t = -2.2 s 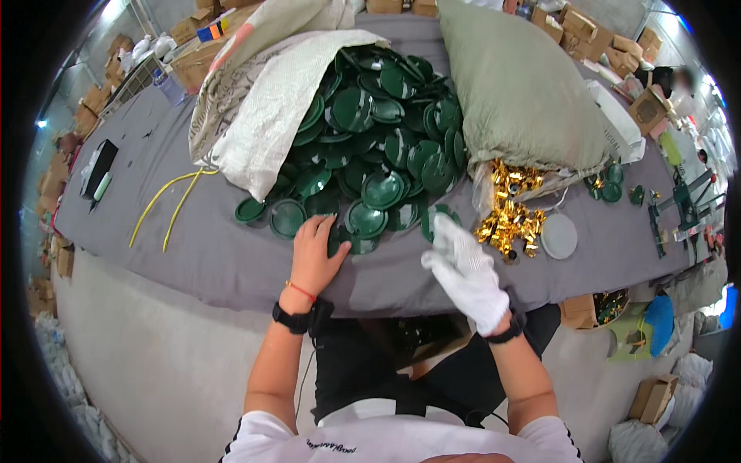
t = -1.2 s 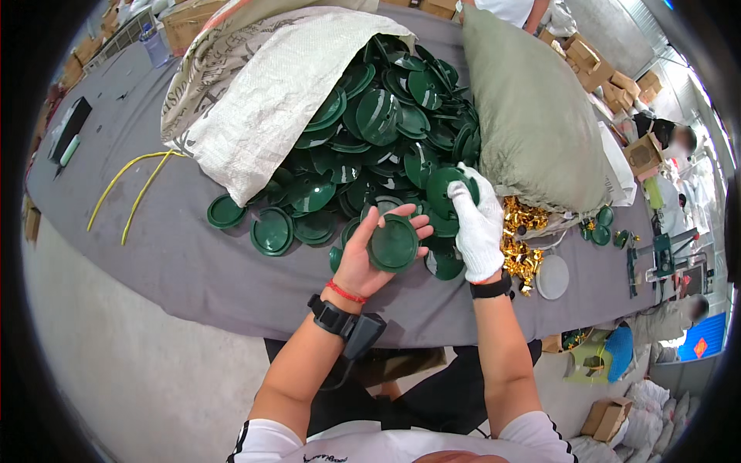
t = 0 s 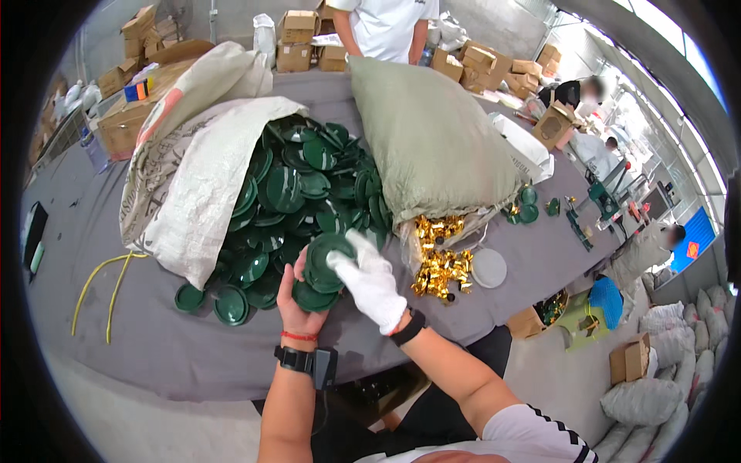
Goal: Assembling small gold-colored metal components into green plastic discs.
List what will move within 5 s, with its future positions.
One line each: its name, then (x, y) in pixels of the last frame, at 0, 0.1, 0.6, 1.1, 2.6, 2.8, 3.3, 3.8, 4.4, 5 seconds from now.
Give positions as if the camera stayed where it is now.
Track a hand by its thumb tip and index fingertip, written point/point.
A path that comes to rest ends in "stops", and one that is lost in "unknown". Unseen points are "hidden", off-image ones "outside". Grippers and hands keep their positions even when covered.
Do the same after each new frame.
stack of green plastic discs: (313, 294) (310, 295) (306, 290) (312, 283) (325, 302) (340, 330) (359, 373) (385, 396) (374, 419) (349, 421)
green plastic disc: (329, 260) (319, 269) (303, 277) (313, 275) hidden hidden hidden hidden hidden hidden
small gold metal component: hidden hidden hidden hidden hidden (449, 291) (452, 296) (415, 370) (406, 388) (387, 378)
left hand: (283, 265)/(311, 246) (280, 267)/(304, 247) (282, 270)/(301, 248) (284, 265)/(308, 241) (305, 291)/(328, 261) (331, 327)/(338, 289) (326, 352)/(362, 338) (391, 391)/(386, 363) (375, 388)/(401, 390) (351, 397)/(355, 394)
right hand: (336, 256)/(346, 240) (319, 272)/(322, 250) (324, 300)/(307, 268) (364, 207)/(391, 183) (351, 289)/(357, 273) (358, 333)/(362, 315) (443, 302)/(459, 287) (409, 383)/(398, 352) (413, 404)/(384, 395) (394, 389)/(384, 384)

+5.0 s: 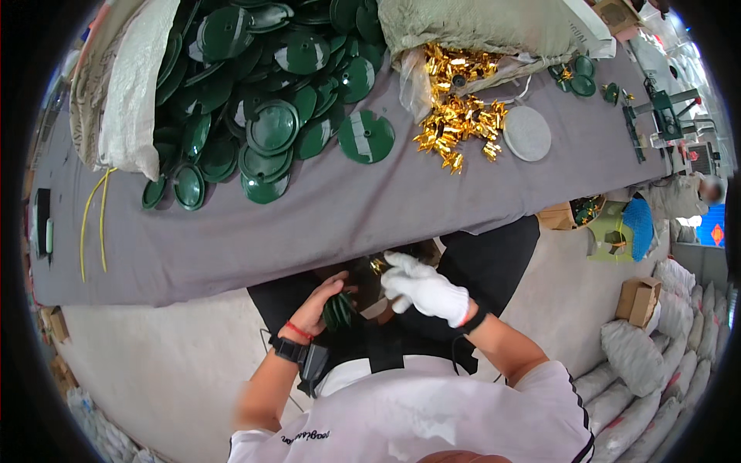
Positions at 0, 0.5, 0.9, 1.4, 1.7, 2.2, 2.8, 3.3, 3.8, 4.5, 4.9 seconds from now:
stack of green plastic discs: (339, 310) (345, 308) (361, 318) (360, 323) (359, 319) (339, 305) (351, 318) (350, 320) (360, 310) (345, 313) (353, 292)
small gold metal component: (454, 162) (462, 170) (398, 300) (390, 310) (381, 304) hidden hidden hidden hidden hidden hidden
small gold metal component: (491, 150) (491, 150) (491, 150) (491, 150) (491, 150) (499, 148) (377, 301) (378, 309) (387, 303) (383, 273) hidden
left hand: (341, 282)/(351, 274) (319, 282)/(371, 266) (364, 297)/(389, 271) (377, 300)/(390, 283) (374, 313)/(379, 282) (332, 285)/(351, 269) (352, 304)/(362, 284) (340, 292)/(368, 283) (379, 305)/(373, 286) (336, 278)/(349, 270) (337, 259)/(366, 237)
right hand: (390, 279)/(380, 269) (448, 175)/(469, 152) (408, 297)/(381, 289) (404, 303)/(384, 292) (392, 299)/(383, 298) (485, 145)/(505, 145) (390, 306)/(370, 274) (385, 310)/(372, 296) (383, 310)/(374, 286) (434, 153)/(451, 137) (457, 155)/(470, 150)

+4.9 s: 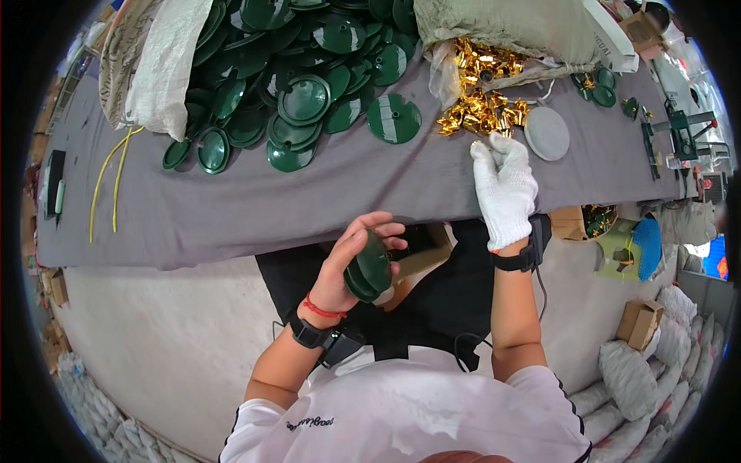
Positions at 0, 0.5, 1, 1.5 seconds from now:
small gold metal component: hidden (451, 205) (389, 251) (396, 260)
right hand: (480, 148)/(492, 145) (437, 211)/(434, 201) (395, 260)/(388, 239) (402, 269)/(400, 249)

